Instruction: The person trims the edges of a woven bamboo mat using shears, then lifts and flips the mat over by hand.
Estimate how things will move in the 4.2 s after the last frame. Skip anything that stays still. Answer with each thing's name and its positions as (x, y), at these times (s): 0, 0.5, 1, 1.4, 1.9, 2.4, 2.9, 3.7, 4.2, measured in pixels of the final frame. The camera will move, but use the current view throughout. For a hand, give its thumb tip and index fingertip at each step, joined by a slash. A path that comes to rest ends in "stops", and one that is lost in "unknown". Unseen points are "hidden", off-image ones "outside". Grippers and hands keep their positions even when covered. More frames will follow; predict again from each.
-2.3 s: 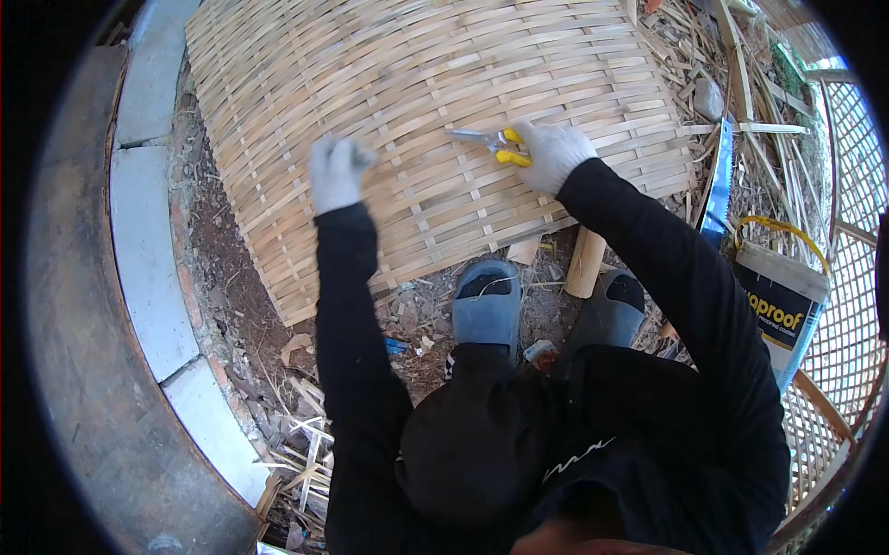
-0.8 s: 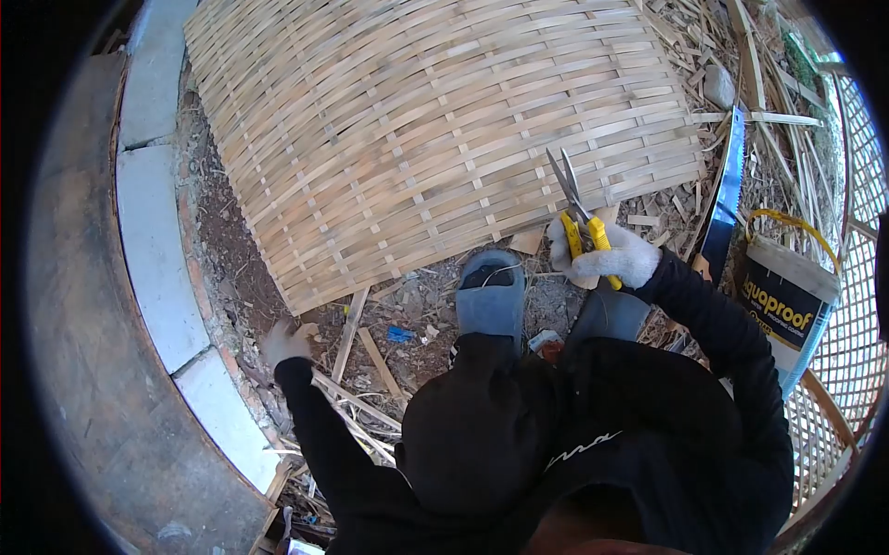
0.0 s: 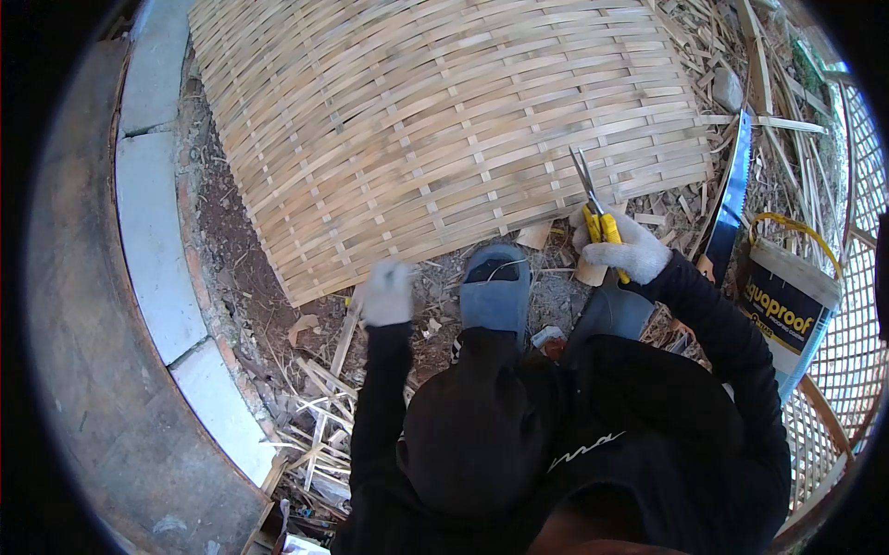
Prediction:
yellow-handled shears: (596, 211) (572, 204) (508, 188) (463, 147) (469, 139) stops
left hand: (408, 274)/(402, 269) (282, 339)/(261, 340) (405, 153)/(395, 148) (393, 150)/(391, 152) (408, 155)/(402, 152) (393, 150)/(390, 148) (402, 152)/(396, 152) (401, 150)/(397, 147) (399, 148)/(395, 145)
right hand: (587, 257)/(573, 221) (566, 245)/(555, 211) (519, 223)/(531, 186) (492, 164)/(489, 135) (493, 158)/(494, 127) stops

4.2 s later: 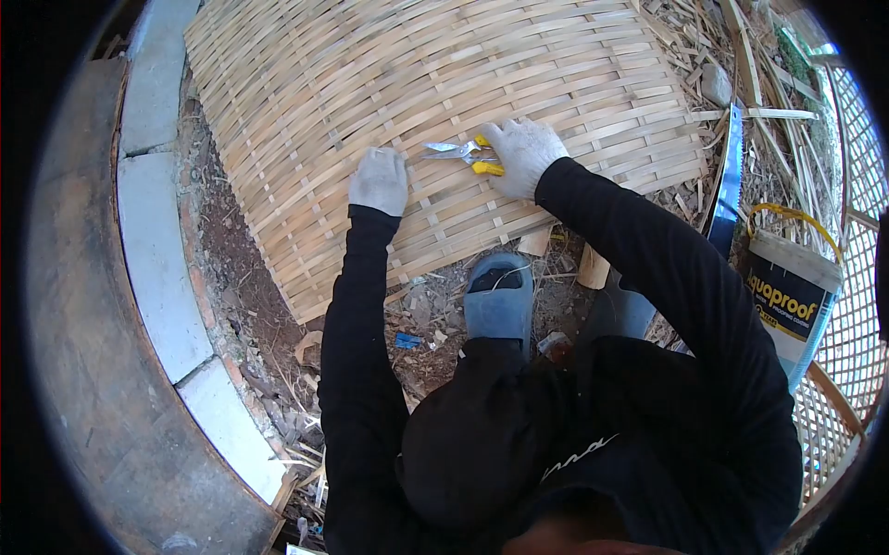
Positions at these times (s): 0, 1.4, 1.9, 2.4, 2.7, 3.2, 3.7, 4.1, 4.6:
left hand: (397, 162)/(393, 159) (406, 150)/(401, 152) (350, 181)/(340, 170) (343, 214)/(326, 203) (408, 167)/(404, 161) stops
right hand: (490, 174)/(492, 138) (491, 172)/(489, 150) (495, 174)/(503, 148) (496, 172)/(507, 146) (499, 177)/(506, 148) (498, 179)/(507, 149) (491, 182)/(500, 151) (493, 176)/(491, 152) (488, 177)/(491, 156)

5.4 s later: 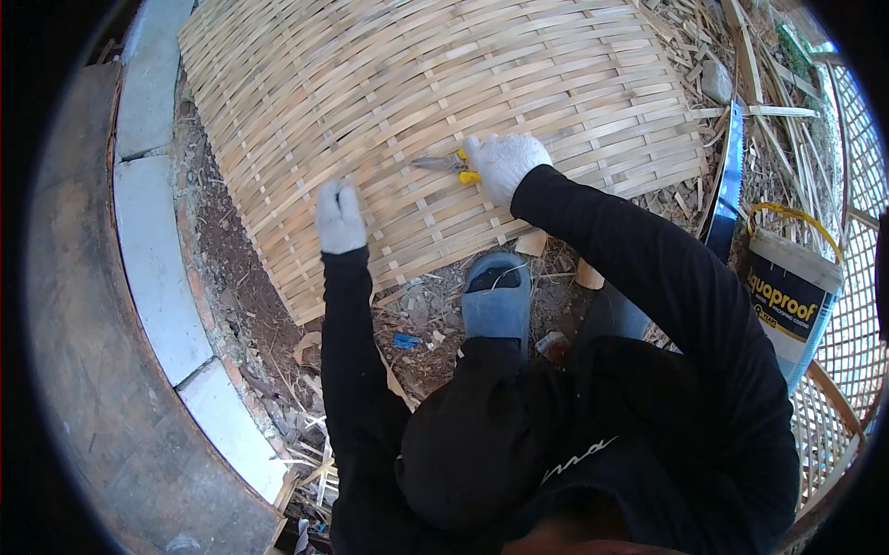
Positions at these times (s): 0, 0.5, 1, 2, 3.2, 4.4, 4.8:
yellow-handled shears: (457, 165) (456, 157) (466, 159) (456, 164) (474, 160) (473, 160) (507, 172)
left hand: (344, 188)/(340, 183) (263, 327)/(268, 329) (406, 167)/(403, 162) (392, 172)/(388, 165) (412, 165)/(395, 151) (427, 219)/(421, 212) (431, 212)/(429, 214)
right hand: (485, 172)/(482, 156) (488, 172)/(483, 150) (490, 180)/(490, 148) (486, 174)/(482, 150) (494, 184)/(498, 146) (491, 184)/(497, 144) (529, 197)/(527, 153)

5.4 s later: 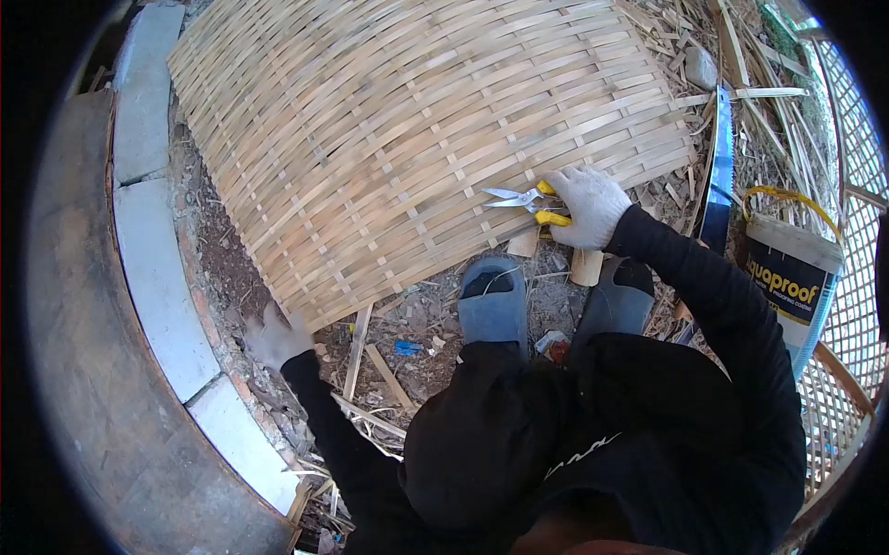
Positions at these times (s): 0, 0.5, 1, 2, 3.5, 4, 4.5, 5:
yellow-handled shears: (532, 201) (524, 207) (507, 203) (513, 208) (351, 70) (355, 71) (458, 112) (453, 111)
left hand: (294, 311)/(267, 307) (442, 221)/(438, 215) (447, 213)/(445, 211) (261, 173)/(247, 178) (272, 72)/(283, 70) (271, 73)/(281, 72) (223, 317)/(204, 338) (339, 75)/(324, 61)
right hand: (559, 225)/(551, 181) (546, 226)/(545, 186) (536, 222)/(532, 188) (537, 230)/(525, 183) (357, 82)/(374, 58) (365, 86)/(377, 60) (465, 131)/(471, 96) (460, 132)/(470, 100)

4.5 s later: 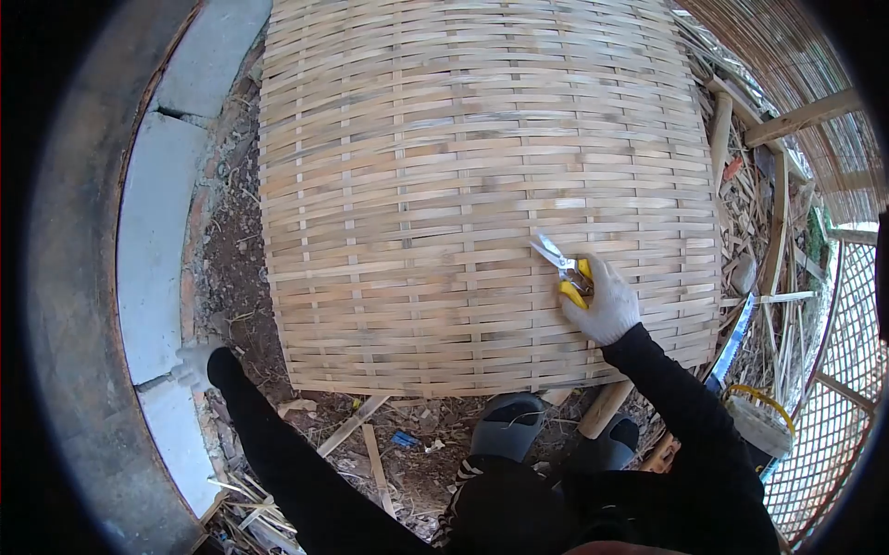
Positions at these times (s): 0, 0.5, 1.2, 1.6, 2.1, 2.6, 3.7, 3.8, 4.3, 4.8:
yellow-handled shears: (568, 271) (564, 268) (568, 210) (565, 209) (564, 191) (551, 174) (653, 385) (653, 387) (651, 397) (633, 401)
left hand: (214, 327)/(183, 337) (476, 166)/(466, 138) (494, 129)/(491, 124) (494, 136)/(489, 131) (502, 128)/(498, 125) (504, 130)/(501, 127) (222, 392)/(215, 394) (226, 390)/(214, 386) (324, 311)/(318, 311) (320, 321)/(324, 329)
right hand: (567, 293)/(586, 261) (562, 291)/(583, 264) (563, 236)/(592, 217) (561, 237)/(588, 218) (559, 219)/(588, 204) (553, 201)/(577, 184) (641, 411)/(656, 385) (639, 413)/(655, 386) (635, 421)/(651, 393) (619, 425)/(633, 400)

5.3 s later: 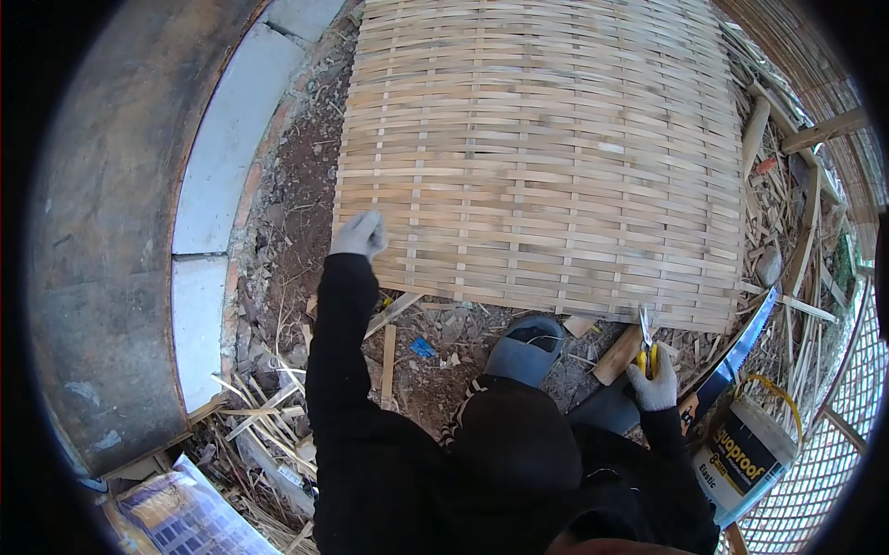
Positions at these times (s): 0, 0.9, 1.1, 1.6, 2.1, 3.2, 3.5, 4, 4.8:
yellow-handled shears: (647, 345) (712, 312) (747, 290) (746, 282) (766, 322) (749, 153) (720, 88) (709, 78) (727, 87)
woven bamboo mat: (539, 135) (539, 135) (539, 135) (544, 132) (564, 138) (532, 147) (535, 145) stops
left hand: (372, 211)/(378, 220) (377, 270)/(368, 269) (442, 287)/(428, 269) (468, 314)/(449, 288) (492, 329)/(470, 286) (653, 166)/(643, 131) (651, 158)/(641, 127) stops
right hand: (632, 369)/(649, 349) (696, 331)/(717, 318) (728, 300)/(743, 304) (730, 291)/(744, 295) (762, 320)/(758, 315) (749, 168)/(760, 168) (725, 101)/(736, 103) (716, 91)/(723, 91) (717, 85)/(724, 99)

